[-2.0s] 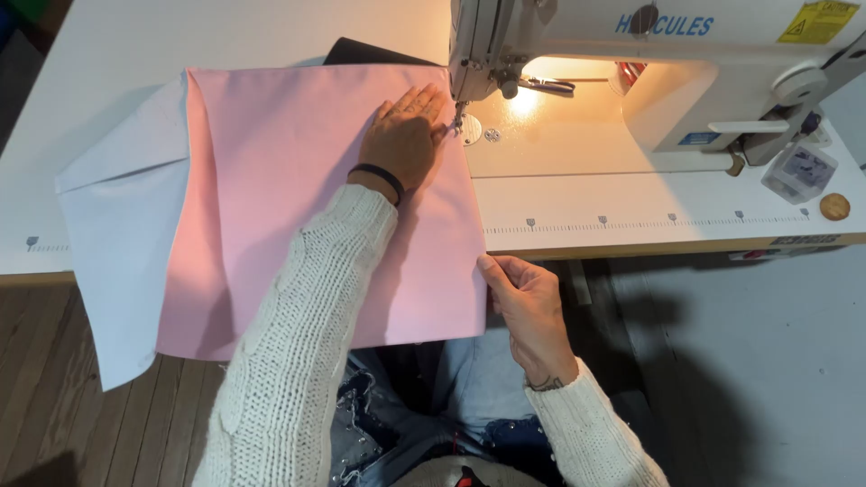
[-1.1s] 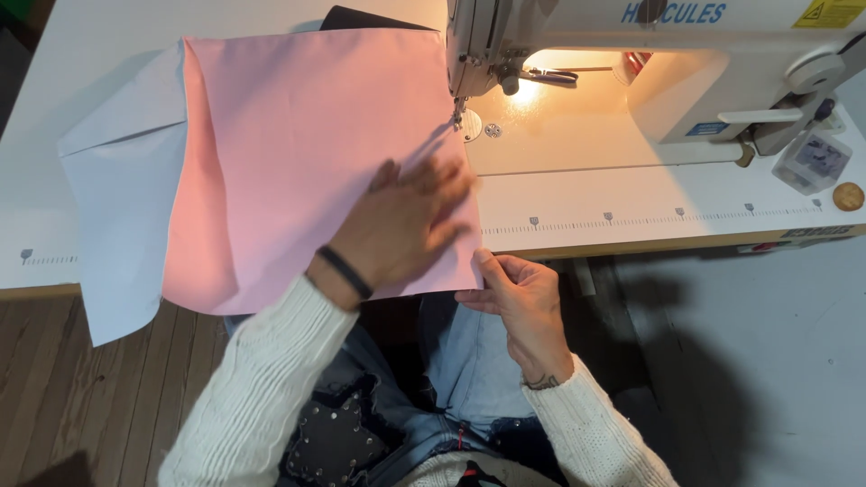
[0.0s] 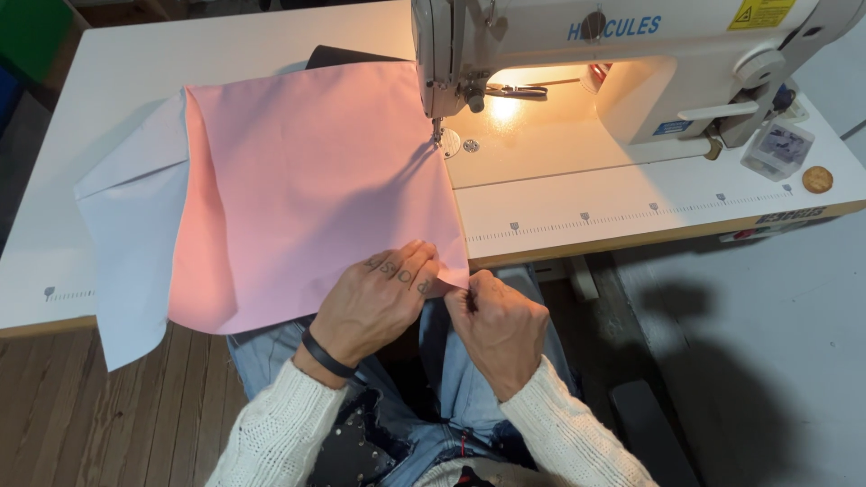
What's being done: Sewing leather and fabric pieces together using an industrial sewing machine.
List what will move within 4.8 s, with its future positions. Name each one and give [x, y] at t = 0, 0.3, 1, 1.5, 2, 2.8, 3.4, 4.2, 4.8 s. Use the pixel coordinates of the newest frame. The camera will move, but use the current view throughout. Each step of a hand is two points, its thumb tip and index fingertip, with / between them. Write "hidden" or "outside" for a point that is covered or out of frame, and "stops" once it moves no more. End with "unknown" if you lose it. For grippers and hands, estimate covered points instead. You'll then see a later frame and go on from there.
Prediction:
pink leather panel with white fabric lining: [287, 200] [291, 199] [284, 189] [285, 192] [288, 185] [285, 189] [286, 190] [282, 160] [277, 139]
left hand: [426, 273]/[436, 257] [457, 261]/[468, 233] [460, 260]/[463, 237] [459, 264]/[462, 243] [439, 199]/[440, 156] [437, 201]/[436, 161] [437, 199]/[436, 159] [432, 173]/[431, 133] [430, 171]/[437, 117]
right hand: [472, 283]/[477, 310] [466, 282]/[469, 310] [492, 274]/[493, 269] [473, 228]/[451, 226] [479, 226]/[458, 226] [478, 226]/[463, 227] [481, 225]/[462, 225] [475, 203]/[449, 201] [472, 197]/[444, 190]

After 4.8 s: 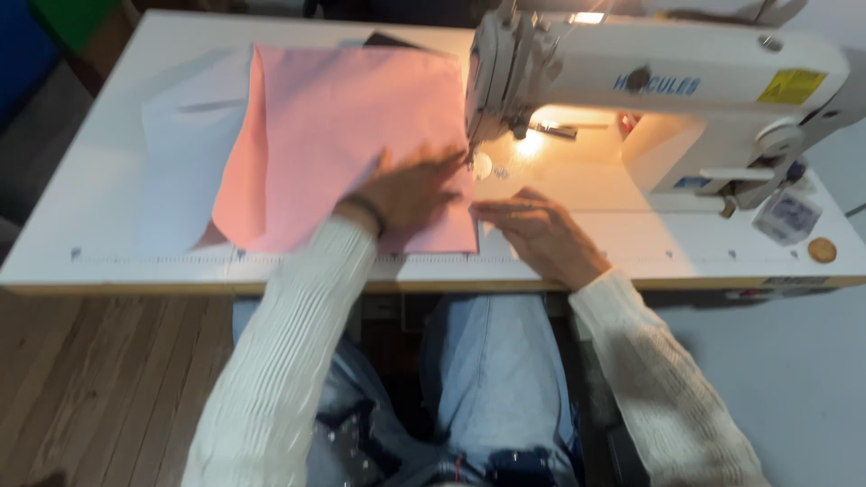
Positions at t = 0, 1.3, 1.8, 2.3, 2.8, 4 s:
left hand: [464, 197]/[476, 148] [467, 233]/[477, 213] [477, 245]/[473, 224] [467, 248]/[475, 228] [463, 237]/[479, 233] [477, 287]/[479, 241]
right hand: [500, 226]/[475, 216] [480, 244]/[486, 258] [495, 266]/[494, 236] [496, 214]/[478, 214] [504, 220]/[475, 222] [509, 237]/[477, 235]

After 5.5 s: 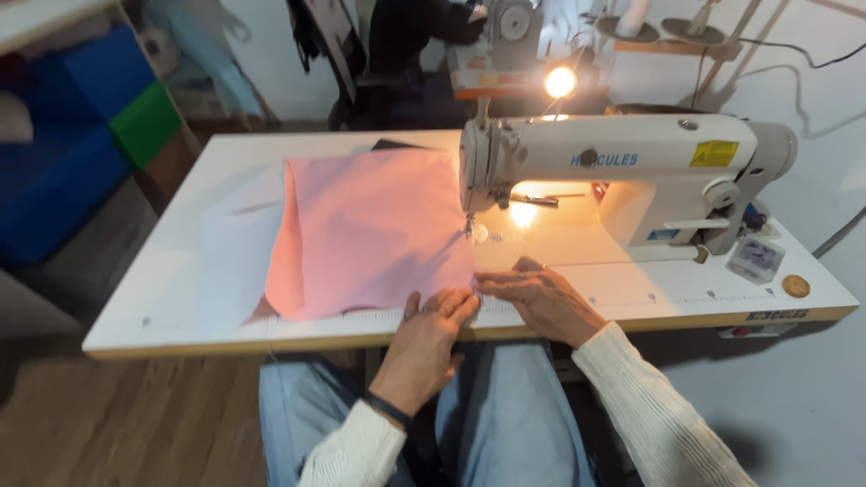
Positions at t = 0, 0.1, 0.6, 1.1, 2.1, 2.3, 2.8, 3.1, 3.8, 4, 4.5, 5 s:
pink leather panel with white fabric lining: [355, 234] [353, 225] [349, 212] [352, 197] [347, 192] [346, 191] [353, 187] [364, 189] [349, 188] [351, 183] [348, 184] [353, 168]
left hand: [453, 359]/[477, 299] [461, 350]/[476, 289] [470, 348]/[474, 271] [484, 294]/[467, 254] [470, 267]/[468, 238] [469, 265]/[466, 241] [456, 259]/[459, 235] [458, 257]/[465, 235] [455, 249]/[459, 235] [453, 249]/[455, 233] [450, 252]/[459, 232] [434, 211]/[455, 197]
right hand: [509, 294]/[476, 290] [502, 282]/[479, 278] [499, 267]/[471, 260] [493, 260]/[468, 247] [543, 257]/[514, 250] [569, 255]/[544, 244] [656, 258]/[660, 243] [662, 261]/[675, 236] [659, 269]/[667, 239] [664, 269]/[664, 251] [663, 265]/[664, 248] [645, 249]/[660, 211]

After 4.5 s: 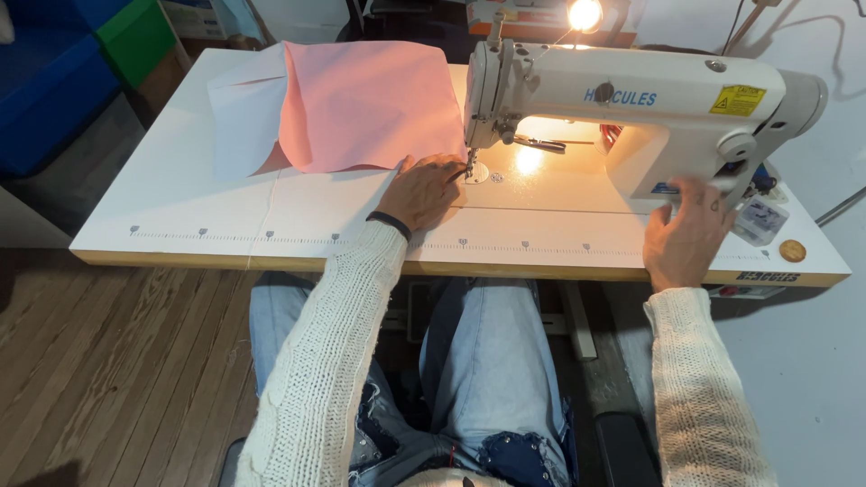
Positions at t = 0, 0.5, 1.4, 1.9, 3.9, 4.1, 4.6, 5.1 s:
pink leather panel with white fabric lining: [352, 108] [358, 94] [333, 127] [286, 136] outside [17, 283] [61, 229] [361, 243]
left hand: [452, 188]/[463, 169] [438, 146]/[461, 133] [447, 172]/[447, 169] [407, 171]/[392, 181] [36, 298]/[29, 305] outside outside unknown
right hand: [665, 212]/[668, 194] [649, 197]/[669, 157] [644, 214]/[665, 169] [621, 219]/[634, 200] [204, 256]/[146, 269] [231, 364]/[222, 291] [300, 465]/[318, 308] [552, 225]/[556, 209]

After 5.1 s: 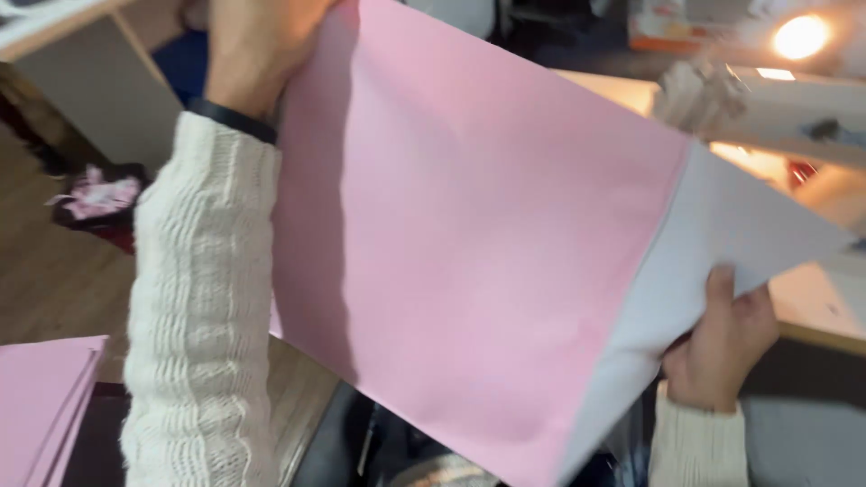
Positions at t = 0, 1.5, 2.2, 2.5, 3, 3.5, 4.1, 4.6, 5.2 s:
pink leather panel with white fabric lining: [501, 250] [515, 299] [510, 286] [516, 287] [518, 284] [500, 299] [503, 302] [543, 327] [541, 281]
right hand: [716, 279]/[724, 262] [817, 310]/[783, 324] [695, 462]/[680, 463] [612, 431]/[608, 449] [755, 451]/[737, 450] outside outside [631, 399]/[671, 407] [657, 377]/[658, 379]

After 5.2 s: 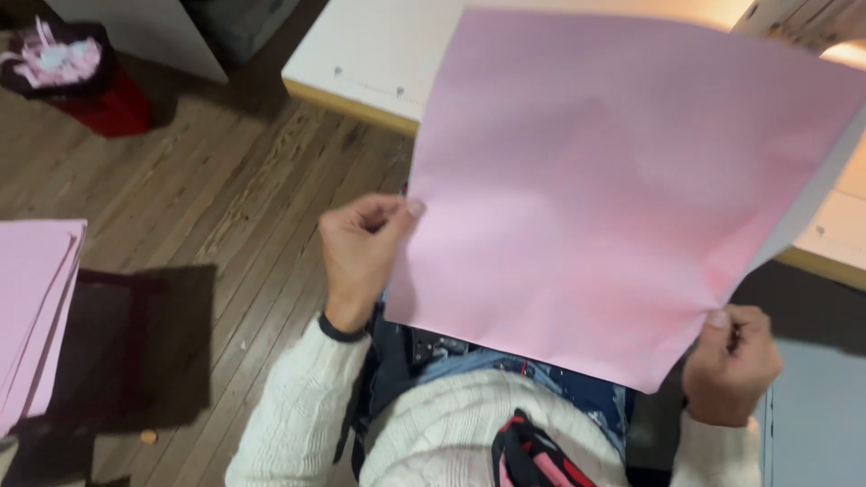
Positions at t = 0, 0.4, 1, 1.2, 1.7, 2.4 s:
pink leather panel with white fabric lining: [609, 203] [588, 248] [582, 260] [565, 270] [544, 263] [528, 239]
left hand: [417, 210]/[412, 205] [412, 201]/[408, 201] [425, 247]/[418, 230] [411, 250]/[401, 239] [396, 252]/[385, 243] [585, 323]/[567, 282]
right hand: [718, 316]/[717, 318] [757, 318]/[739, 316] [737, 324]/[740, 321] [773, 313]/[794, 307] [753, 311]/[733, 296] [735, 292]/[711, 258]

